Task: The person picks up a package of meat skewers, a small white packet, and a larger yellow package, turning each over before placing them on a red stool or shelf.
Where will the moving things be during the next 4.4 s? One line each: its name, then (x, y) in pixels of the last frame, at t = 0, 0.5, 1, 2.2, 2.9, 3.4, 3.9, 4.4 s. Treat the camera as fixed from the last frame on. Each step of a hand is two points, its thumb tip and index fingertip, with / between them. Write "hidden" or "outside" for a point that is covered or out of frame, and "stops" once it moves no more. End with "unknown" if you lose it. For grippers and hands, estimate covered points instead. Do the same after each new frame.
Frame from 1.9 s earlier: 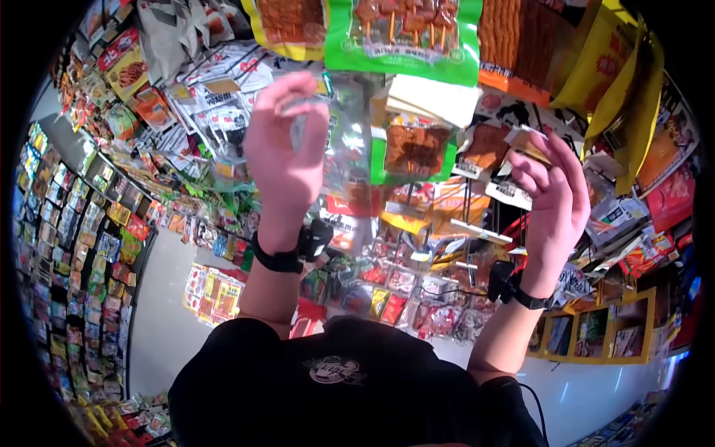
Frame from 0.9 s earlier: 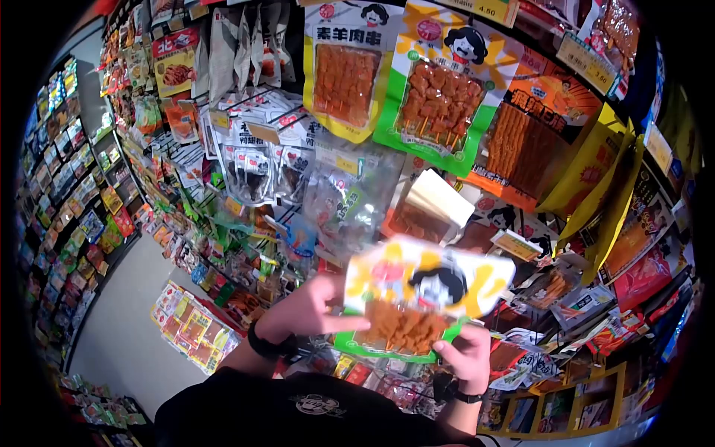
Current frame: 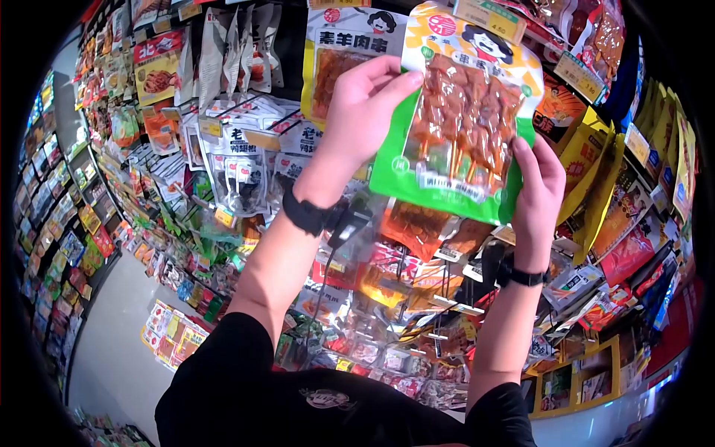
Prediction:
green and yellow meat skewer package: (461, 117) (450, 108) (445, 108) (453, 115) (433, 324) hidden hidden hidden
left hand: (420, 74)/(423, 77) (417, 75)/(422, 78) (416, 81)/(421, 83) (407, 106)/(393, 87) (269, 439)/(267, 436) outside outside outside
right hand: (518, 141)/(510, 128) (506, 130)/(497, 124) (503, 138)/(493, 134) (513, 172)/(515, 155) unknown

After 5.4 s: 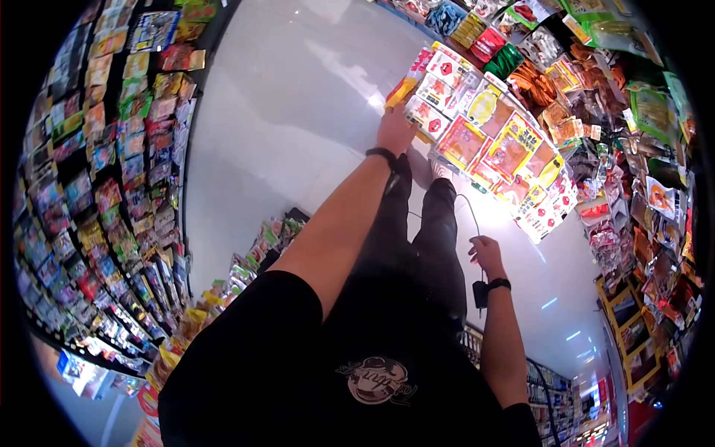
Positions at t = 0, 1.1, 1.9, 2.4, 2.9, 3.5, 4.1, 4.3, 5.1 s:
small white packet with red lips: (426, 116) (446, 176) (493, 420) (492, 424) (533, 419) (538, 418) (541, 418) (541, 417) (559, 413)
left hand: (416, 125)/(404, 110) (411, 227)/(434, 205) (485, 441)/(490, 431) (492, 442)/(493, 436) (538, 432)/(538, 429) (541, 427)/(540, 423) (541, 427)/(540, 424) (542, 424)/(541, 422) (564, 416)/(563, 413)
right hand: (473, 240)/(468, 241) (437, 247)/(439, 217) (477, 441)/(478, 435) (486, 438)/(485, 434) (532, 430)/(532, 426) (537, 426)/(539, 422) (538, 426)/(540, 423) (539, 424)/(542, 421) (561, 417)/(562, 414)

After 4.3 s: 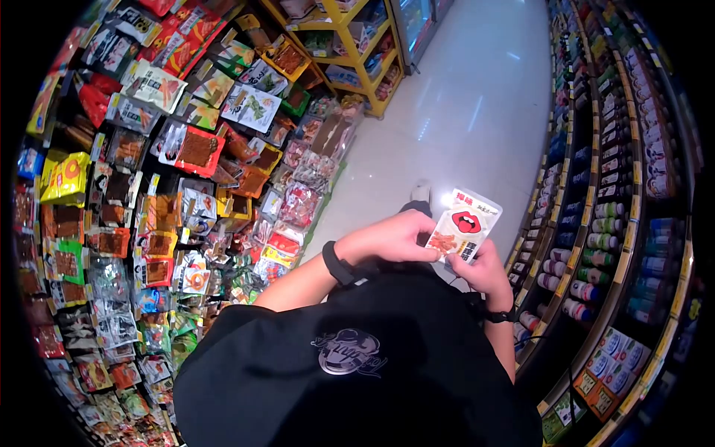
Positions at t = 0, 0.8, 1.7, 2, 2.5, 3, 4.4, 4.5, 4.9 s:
small white packet with red lips: (461, 228) (485, 70) (457, 5) outside (445, 1) (449, 22) (487, 101) (488, 96) (489, 76)
left hand: (434, 257)/(446, 248) (466, 77)/(468, 80) (452, 5)/(454, 7) outside outside/(446, 2) (453, 22)/(454, 26) (499, 106)/(504, 112) (501, 98)/(504, 105) (500, 83)/(502, 88)
right hand: (449, 258)/(445, 244) (474, 83)/(472, 80) (460, 10)/(452, 11) (466, 4)/(462, 7) (457, 2)/(457, 7) (467, 23)/(463, 28) (500, 93)/(496, 100) (502, 90)/(498, 96) (501, 72)/(497, 79)

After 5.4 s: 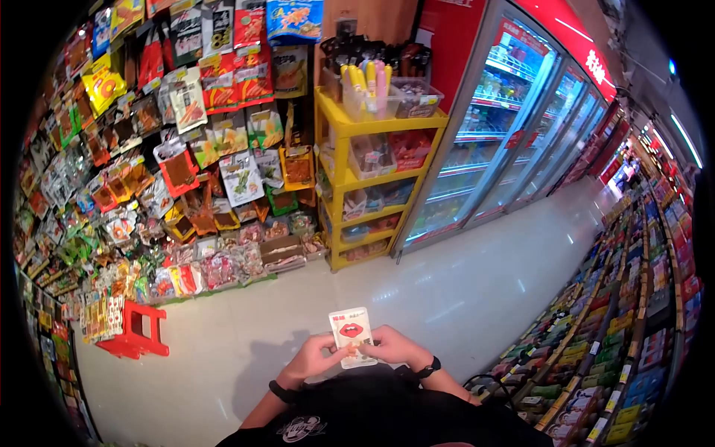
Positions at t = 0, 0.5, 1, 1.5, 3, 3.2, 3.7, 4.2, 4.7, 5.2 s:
small white packet with red lips: (353, 336) (347, 314) (327, 334) (315, 362) (298, 264) (301, 256) (276, 224) (246, 208) (253, 195) (284, 187)
left hand: (348, 352)/(350, 346) (343, 327)/(347, 320) (328, 347)/(328, 337) (309, 375)/(309, 367) (295, 264)/(297, 251) (295, 254)/(296, 249) (267, 229)/(273, 224) (238, 212)/(243, 202) (245, 194)/(251, 190) (274, 188)/(280, 183)
right hand: (358, 349)/(357, 351) (358, 325)/(357, 327) (338, 343)/(341, 344) (325, 371)/(329, 370) (307, 269)/(312, 272) (314, 265)/(309, 265) (280, 229)/(276, 226) (248, 213)/(251, 213) (257, 202)/(265, 205) (287, 194)/(292, 198)

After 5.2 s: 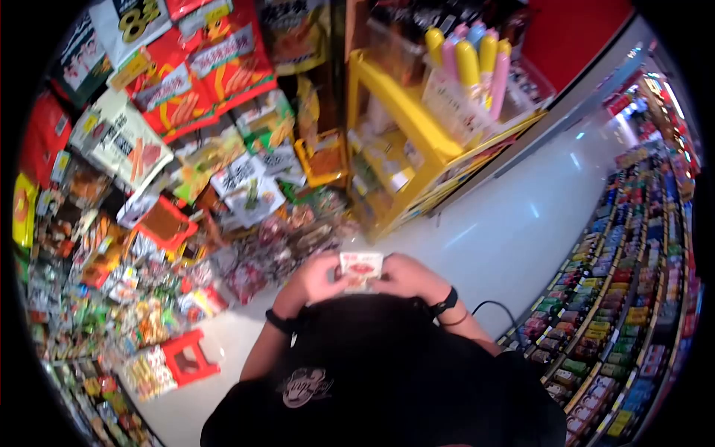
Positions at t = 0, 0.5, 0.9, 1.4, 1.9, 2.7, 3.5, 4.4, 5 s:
small white packet with red lips: (361, 270) (387, 282) (400, 302) (406, 317) (391, 343) (337, 440) outside (313, 429) (317, 424)
left hand: (349, 281)/(354, 266) (385, 290)/(379, 283) (401, 310)/(393, 305) (406, 324)/(398, 319) (391, 352)/(385, 344) outside/(334, 443) outside (305, 441)/(303, 431) (307, 430)/(306, 426)
right hand: (372, 285)/(374, 277) (398, 292)/(398, 285) (414, 305)/(417, 298) (416, 318)/(417, 313) (408, 345)/(412, 335) (350, 444)/(347, 437) (335, 441)/(329, 436) (327, 410)/(324, 408) (335, 409)/(337, 402)

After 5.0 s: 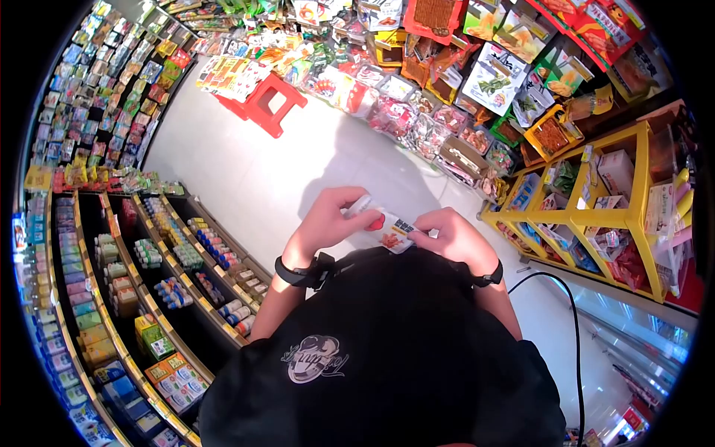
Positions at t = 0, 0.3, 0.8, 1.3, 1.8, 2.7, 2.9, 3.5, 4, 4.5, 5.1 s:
small white packet with red lips: (383, 226) (389, 226) (408, 224) (410, 230) (409, 237) (414, 239) (414, 235) (423, 209) (408, 229) (400, 231) (398, 229)
left hand: (377, 215)/(376, 214) (387, 220)/(385, 218) (389, 226)/(386, 217) (401, 234)/(392, 230) (400, 240)/(396, 234) (405, 244)/(402, 237) (405, 241)/(404, 231) (417, 225)/(421, 215) (403, 240)/(412, 224) (389, 238)/(401, 219) (383, 234)/(396, 218)
right hand: (415, 236)/(420, 236) (420, 236)/(421, 234) (423, 237)/(433, 231) (421, 247)/(431, 241) (419, 249)/(423, 245) (425, 256)/(427, 248) (429, 252)/(430, 244) (433, 232)/(426, 229) (415, 240)/(420, 233) (403, 243)/(400, 233) (408, 244)/(407, 234)

